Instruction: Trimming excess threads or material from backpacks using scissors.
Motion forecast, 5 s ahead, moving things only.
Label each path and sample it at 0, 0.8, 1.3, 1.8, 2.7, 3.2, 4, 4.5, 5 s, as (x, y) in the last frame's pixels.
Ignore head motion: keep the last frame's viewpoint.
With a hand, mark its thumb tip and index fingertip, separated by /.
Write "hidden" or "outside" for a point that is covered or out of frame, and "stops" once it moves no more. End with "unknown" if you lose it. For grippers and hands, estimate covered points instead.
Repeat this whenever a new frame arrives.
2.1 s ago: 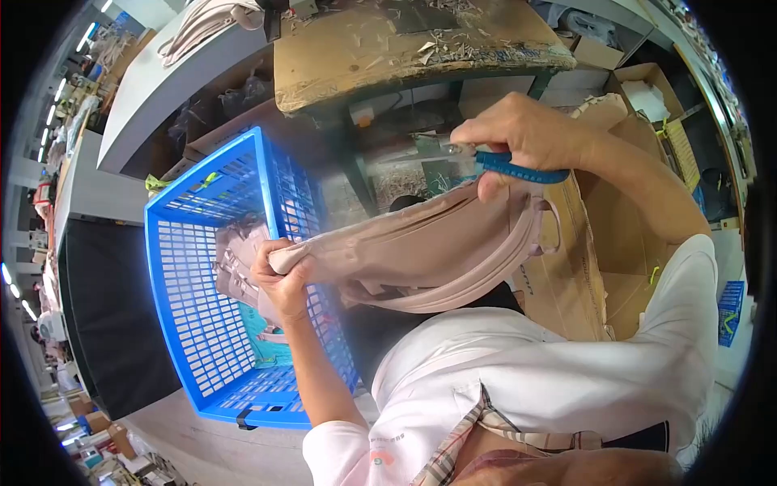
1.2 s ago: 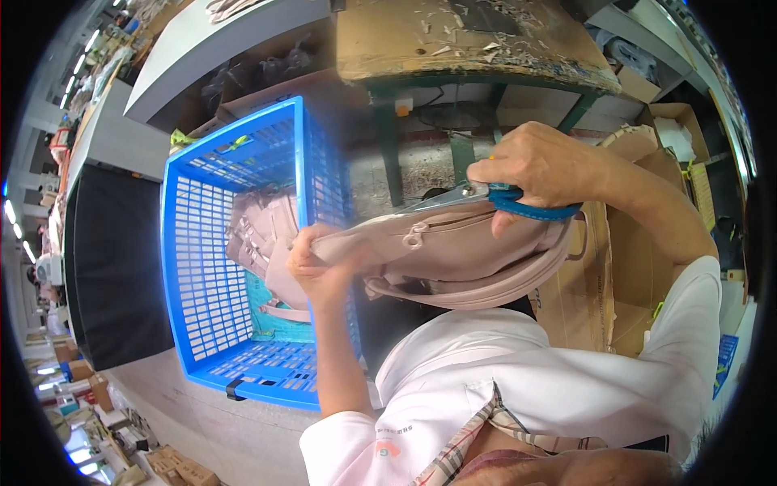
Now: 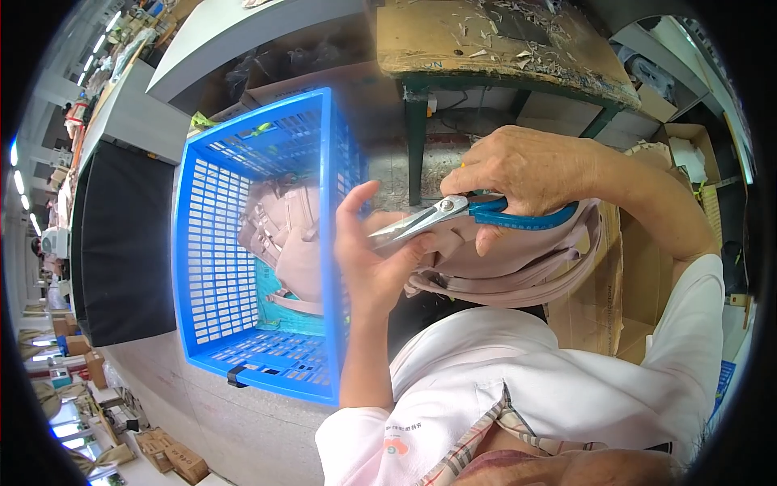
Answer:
scissors with blue and yellow handles: (471, 209) (607, 202) (504, 252) (453, 303) (502, 46) outside (485, 126) (477, 142) (480, 152)
pink backpack panel with straps: (498, 258) (454, 220) (462, 234) (431, 257) (382, 271) (360, 271) (401, 267) (406, 268) (410, 271)
left hand: (430, 239)/(373, 189) (312, 298)/(303, 292) (501, 343)/(502, 325) (421, 162)/(393, 124) (353, 245)/(367, 215) (303, 250)/(332, 212) (355, 227)/(371, 171) (352, 232)/(382, 198) (363, 245)/(391, 214)
right hand: (485, 259)/(485, 197) (589, 199)/(586, 164) (491, 283)/(475, 237) (443, 315)/(426, 256) (466, 84)/outside outside (461, 188)/(441, 133) (456, 202)/(437, 152) (460, 211)/(442, 161)

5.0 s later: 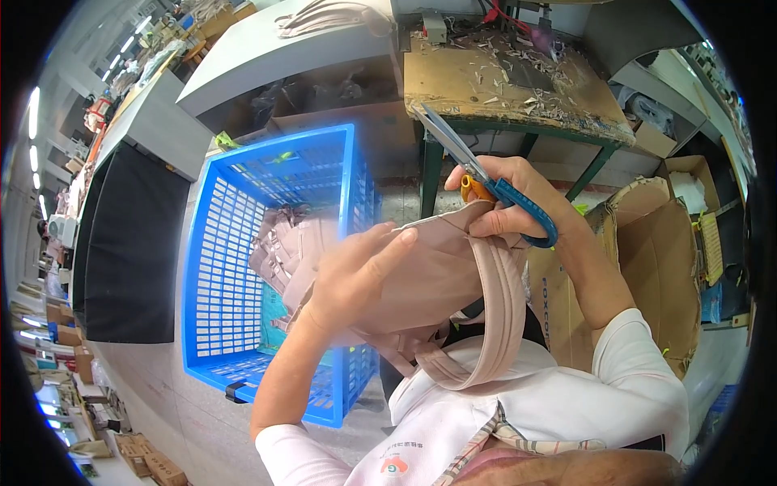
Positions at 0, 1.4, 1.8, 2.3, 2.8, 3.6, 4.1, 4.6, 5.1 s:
scissors with blue and yellow handles: (490, 185) (446, 297) (555, 172) (605, 160) (613, 167) (616, 163) (623, 170) (627, 173) (592, 138)
pink backpack panel with straps: (427, 286) (334, 280) (408, 208) (469, 165) (498, 133) (504, 129) (514, 134) (519, 137) (474, 128)
left hand: (385, 263)/(416, 232) (290, 249)/(288, 243) (282, 197)/(265, 193) (350, 131)/(346, 126) (410, 47)/(398, 50) (432, 38)/(421, 38) (446, 46)/(435, 45) (426, 59)/(418, 55) (302, 92)/(303, 91)
right hand: (472, 235)/(459, 192) (432, 342)/(414, 238) (517, 199)/(520, 147) (583, 164)/(586, 140) (594, 162)/(594, 146) (600, 158)/(598, 144) (604, 165)/(606, 149) (611, 168)/(610, 152) (573, 135)/(572, 124)

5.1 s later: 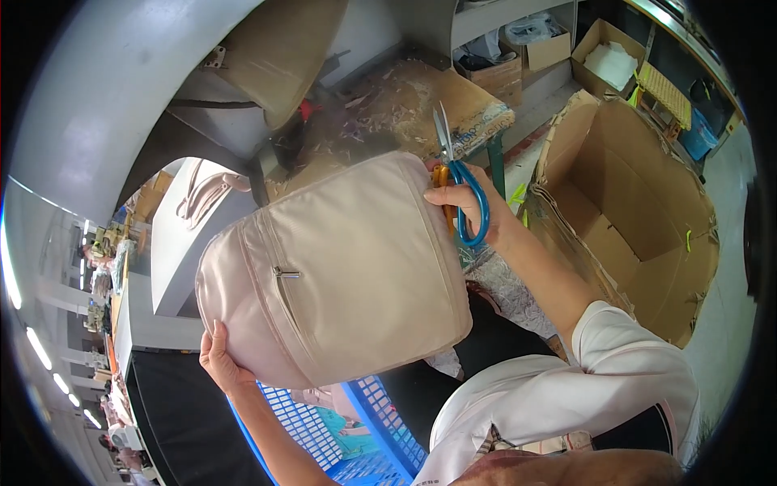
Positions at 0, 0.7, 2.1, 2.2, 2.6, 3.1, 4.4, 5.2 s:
scissors with blue and yellow handles: (454, 173) (426, 158) (369, 318) (383, 288) (461, 281) (485, 258) (422, 132) (445, 132)
pink backpack panel with straps: (338, 270) (329, 270) (369, 362) (351, 361) (315, 330) (339, 295) (346, 243) (354, 243)
left hand: (217, 321)/(218, 315) (214, 323)/(215, 317) (360, 368)/(343, 335) (331, 372)/(318, 349) (214, 423)/(215, 392) (234, 373)/(240, 348) (261, 329)/(274, 308) (269, 323)/(280, 301)
right hand: (429, 194)/(428, 173) (400, 183)/(398, 161) (373, 340)/(330, 317) (374, 315)/(335, 285) (451, 283)/(436, 280) (468, 285)/(452, 253) (402, 164)/(397, 136) (424, 162)/(419, 133)

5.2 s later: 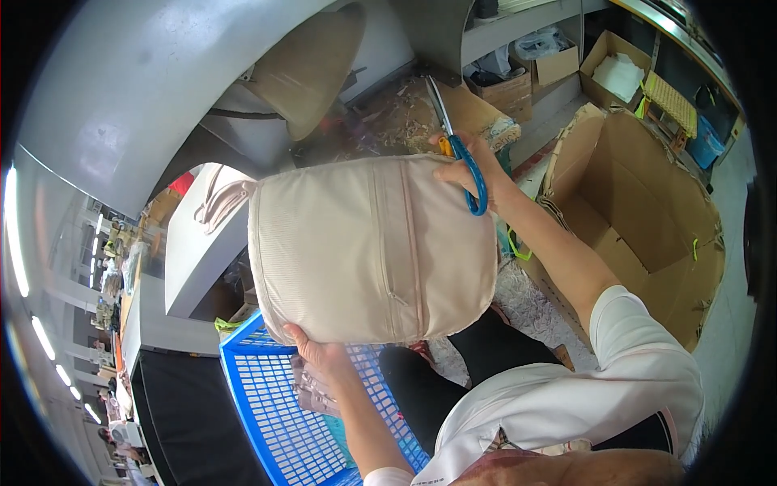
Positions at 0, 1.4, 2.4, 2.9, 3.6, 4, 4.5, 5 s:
scissors with blue and yellow handles: (456, 146) (655, 162) (553, 292) (508, 298) (308, 344) (352, 362) (380, 396) (432, 387)
pink backpack panel with straps: (370, 249) (635, 223) hidden hidden hidden hidden hidden hidden
pink backpack panel with straps: hidden (355, 414) (384, 418) (329, 438) (309, 401) (344, 410) (349, 408) (363, 404)
left hand: (285, 324)/(296, 304) (368, 425)/(368, 423) (395, 413)/(398, 415) (321, 469)/(321, 470) (329, 456)/(332, 438) (284, 417)/(246, 405) (286, 417)/(283, 408) (283, 442)/(275, 430)
right hand: (437, 173)/(433, 146) (637, 163)/(636, 142) (543, 290)/(539, 276) (501, 304)/(494, 288) (309, 376)/(285, 334) (360, 393)/(336, 373) (386, 387)/(356, 392) (436, 393)/(402, 380)

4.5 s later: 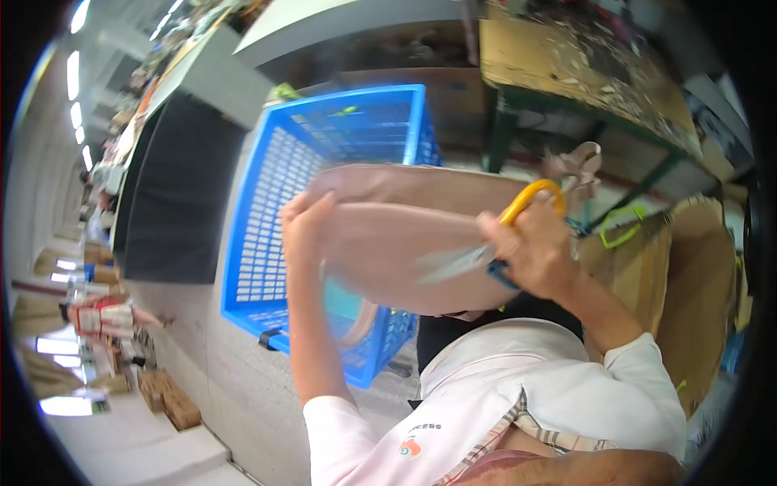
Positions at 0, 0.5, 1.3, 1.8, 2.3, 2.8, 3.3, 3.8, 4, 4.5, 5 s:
scissors with blue and yellow handles: (500, 243) (559, 274) (597, 262) (593, 269) (557, 242) (514, 240) (508, 242) (495, 236) (495, 239) (485, 234) (501, 222)
pink backpack panel with straps: (413, 237) (425, 243) (442, 272) (437, 280) (440, 283) (441, 283) (437, 285) (438, 282) (440, 280) (441, 281) (454, 267)
left hand: (331, 199)/(333, 188) (301, 229)/(303, 209) (281, 248)/(288, 241) (284, 243)/(289, 239) (308, 251)/(310, 246) (319, 258)/(317, 247) (319, 256)/(321, 241) (329, 253)/(333, 241) (333, 251)/(335, 246) (342, 252)/(342, 246) (365, 224)/(361, 204)
right hand: (505, 239)/(489, 217) (546, 284)/(549, 241) (584, 308)/(577, 238) (587, 305)/(580, 258) (551, 289)/(550, 215) (510, 290)/(500, 215) (501, 281)/(506, 225) (488, 274)/(491, 214) (485, 282)/(488, 218) (474, 271)/(481, 212) (481, 251)/(479, 204)

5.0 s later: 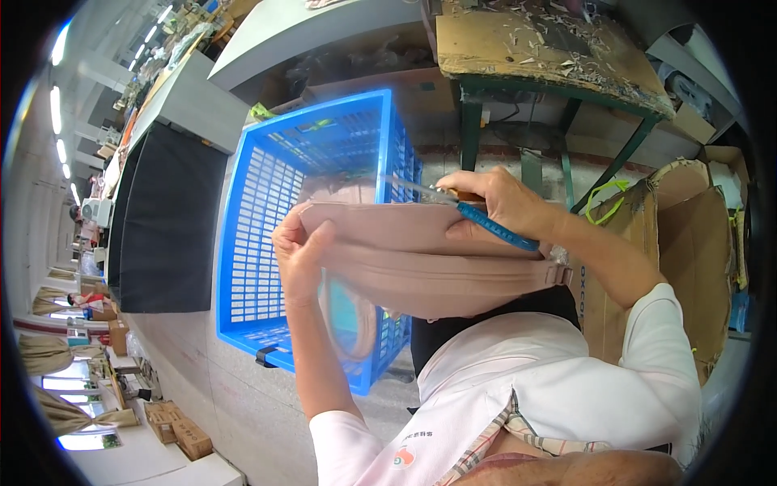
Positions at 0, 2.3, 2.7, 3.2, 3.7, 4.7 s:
scissors with blue and yellow handles: (464, 207) (553, 144) (574, 135) (603, 121) (603, 98) (615, 175)
pink backpack panel with straps: (422, 258) (512, 229) (530, 206) (540, 129) (544, 101) (508, 161)
left hand: (329, 226)/(325, 209) (471, 165)/(461, 156) (493, 136)/(486, 124) (523, 26)/(517, 17) (535, 3)/outside (413, 173)/(410, 148)
right hand: (448, 238)/(439, 192) (543, 179)/(544, 124) (564, 176)/(560, 135) (582, 127)/(574, 113) (582, 83)/(572, 85) (582, 188)/(567, 159)

